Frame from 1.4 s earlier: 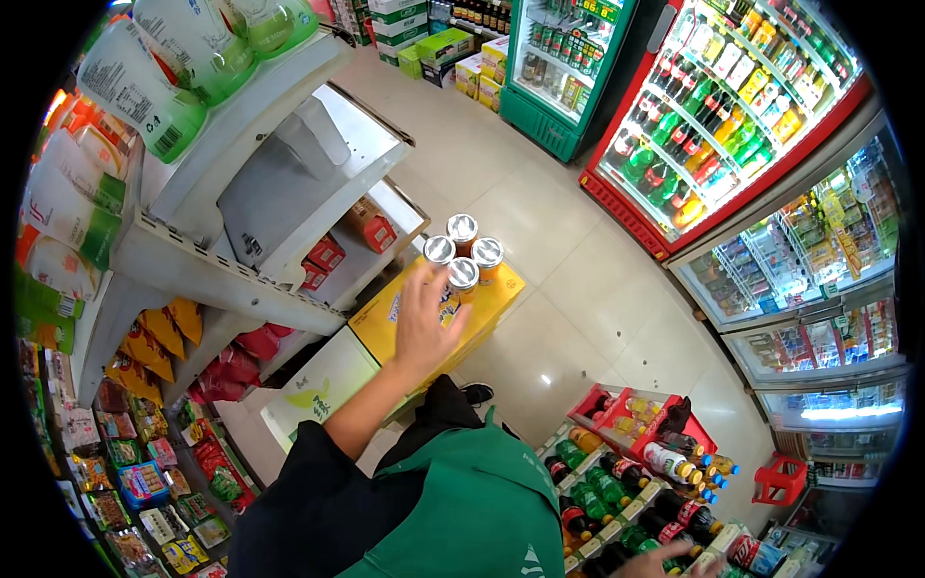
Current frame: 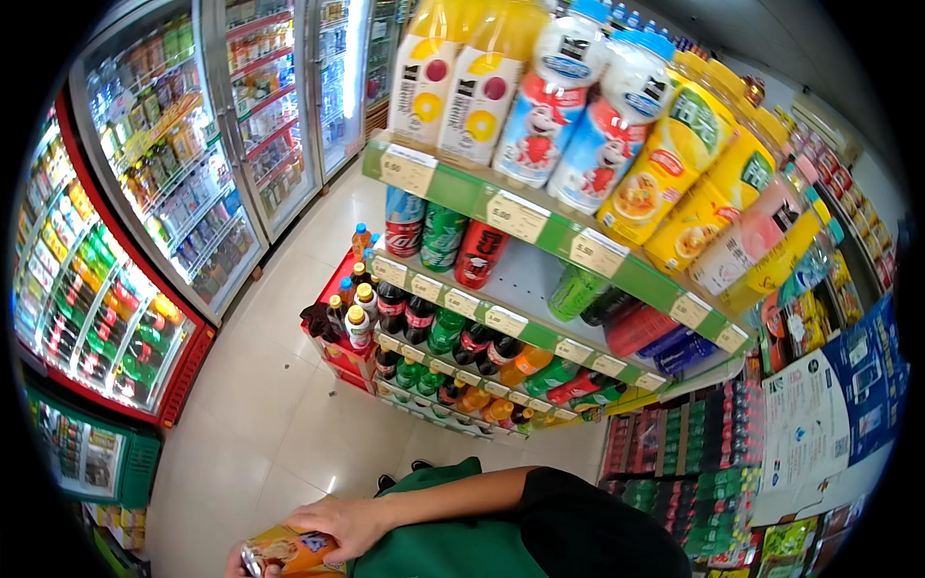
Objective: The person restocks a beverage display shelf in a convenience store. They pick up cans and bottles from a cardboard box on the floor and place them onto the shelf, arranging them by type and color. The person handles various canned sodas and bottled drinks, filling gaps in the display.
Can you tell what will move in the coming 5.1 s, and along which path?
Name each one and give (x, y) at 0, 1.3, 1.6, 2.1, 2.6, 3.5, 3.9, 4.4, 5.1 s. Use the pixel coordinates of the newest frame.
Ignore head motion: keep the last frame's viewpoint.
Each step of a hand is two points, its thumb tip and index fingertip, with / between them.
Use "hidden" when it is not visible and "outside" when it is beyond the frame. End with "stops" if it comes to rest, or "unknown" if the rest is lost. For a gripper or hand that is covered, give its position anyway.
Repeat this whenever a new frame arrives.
orange soda can: (272, 556) (328, 527) (335, 521) (389, 464) (543, 254) hidden hidden hidden hidden
left hand: (275, 563)/(260, 551) (329, 511)/(316, 484) (347, 515)/(332, 489) (425, 478)/(383, 416) (409, 503)/(400, 472) (362, 511)/(346, 488) (342, 514)/(322, 493) (291, 542)/(269, 537) (265, 577)/(235, 573)
right hand: (328, 557)/(284, 528) (518, 205)/(526, 197) (524, 202)/(536, 191) (388, 484)/(384, 421) (518, 255)/(545, 235) (525, 225)/(530, 211) (526, 229)/(537, 212) (530, 299)/(553, 261) (351, 484)/(320, 474)

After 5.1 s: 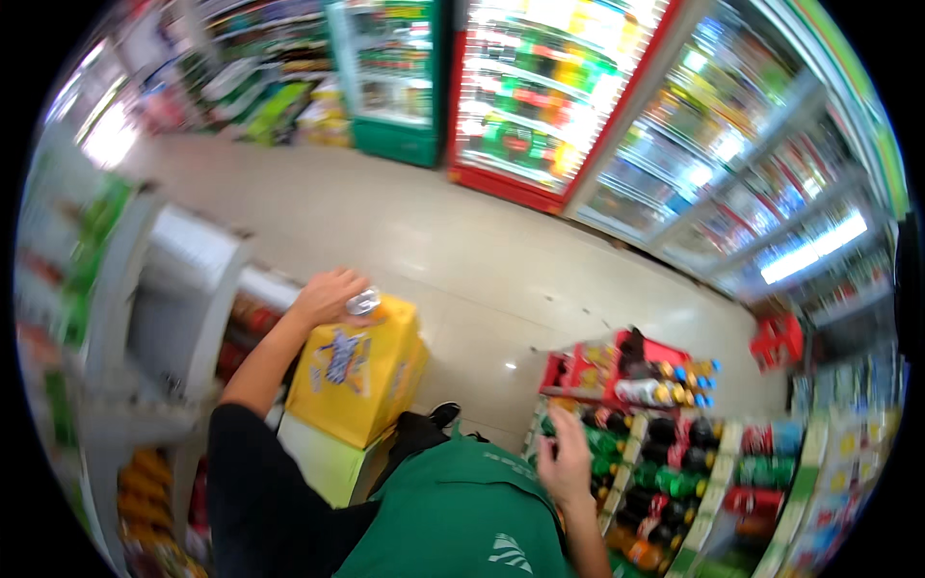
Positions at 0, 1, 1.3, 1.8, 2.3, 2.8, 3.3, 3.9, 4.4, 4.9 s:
orange soda can: (363, 305) (511, 395) (603, 460) (730, 519) (736, 513) (746, 520) (746, 520) hidden hidden hidden
orange soda can: hidden (478, 424) (506, 433) (516, 426) (523, 432) (579, 441) (704, 541) (737, 523) stops
left hand: (368, 322)/(362, 285) (494, 410)/(506, 367) (528, 412)/(551, 391) (535, 418)/(547, 389) (523, 444)/(538, 410) (568, 459)/(587, 414) (601, 542)/(654, 504) (547, 482)/(566, 466) (533, 486)/(549, 474) (556, 502)/(577, 496)
right hand: (543, 439)/(553, 412) (489, 423)/(522, 381) (578, 458)/(627, 452) (717, 518)/(744, 526) (734, 500)/(741, 511) (705, 509)/(734, 524) (693, 523)/(726, 534) (719, 509)/(734, 526) (726, 504)/(740, 532) (692, 551)/(712, 565)

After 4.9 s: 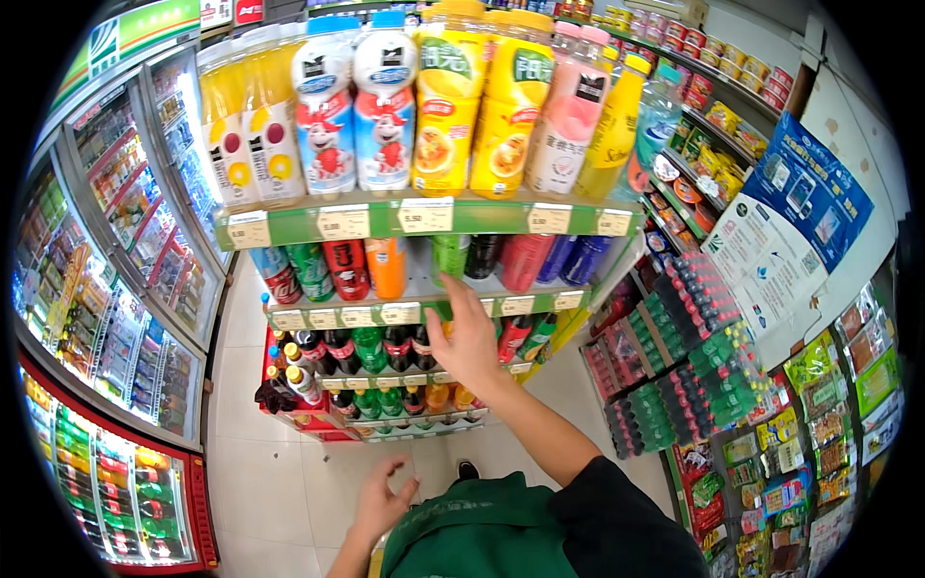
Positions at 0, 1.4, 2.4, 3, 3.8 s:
black drink can: (483, 256) (483, 256) (483, 256) (509, 301) (543, 361)
left hand: (418, 480)/(406, 459) (527, 276)/(512, 232) (517, 288)/(500, 253) (463, 263)/(423, 231) (459, 269)/(425, 238)
right hand: (431, 312)/(447, 273) (582, 274)/(594, 247) (554, 259)/(555, 237) (472, 233)/(475, 225) (569, 353)/(579, 322)

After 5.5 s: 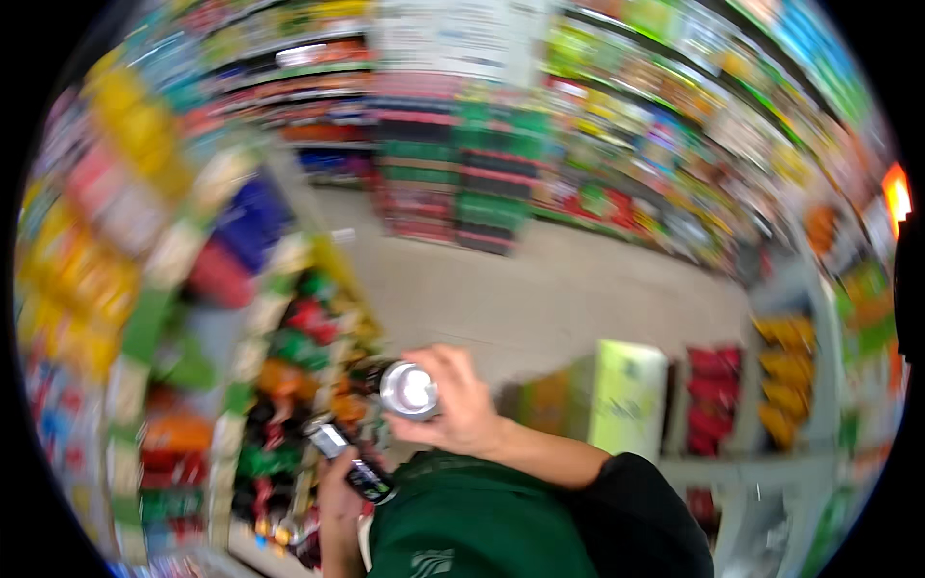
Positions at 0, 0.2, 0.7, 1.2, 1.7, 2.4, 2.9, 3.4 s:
black drink can: (351, 461) (453, 395) (621, 429) hidden hidden hidden hidden hidden
black drink can: (396, 387) (569, 379) (654, 408) hidden hidden hidden hidden hidden
light green drink can: (181, 364) (181, 364) (181, 364) (181, 364) (181, 376) (202, 305) (205, 316) (205, 316)
left hand: (356, 455)/(352, 433) (473, 422)/(471, 382) (616, 440)/(631, 412) (590, 395)/(592, 371) (158, 392)/(159, 367) (178, 325)/(190, 309) (146, 323)/(152, 320) (148, 315)/(154, 313)
right hand: (390, 412)/(408, 352) (552, 395)/(595, 363) (645, 412)/(669, 396) (675, 381)/(690, 355) (233, 373)/(194, 325) (222, 332)/(205, 309) (232, 324)/(226, 301) (261, 313)/(248, 293)

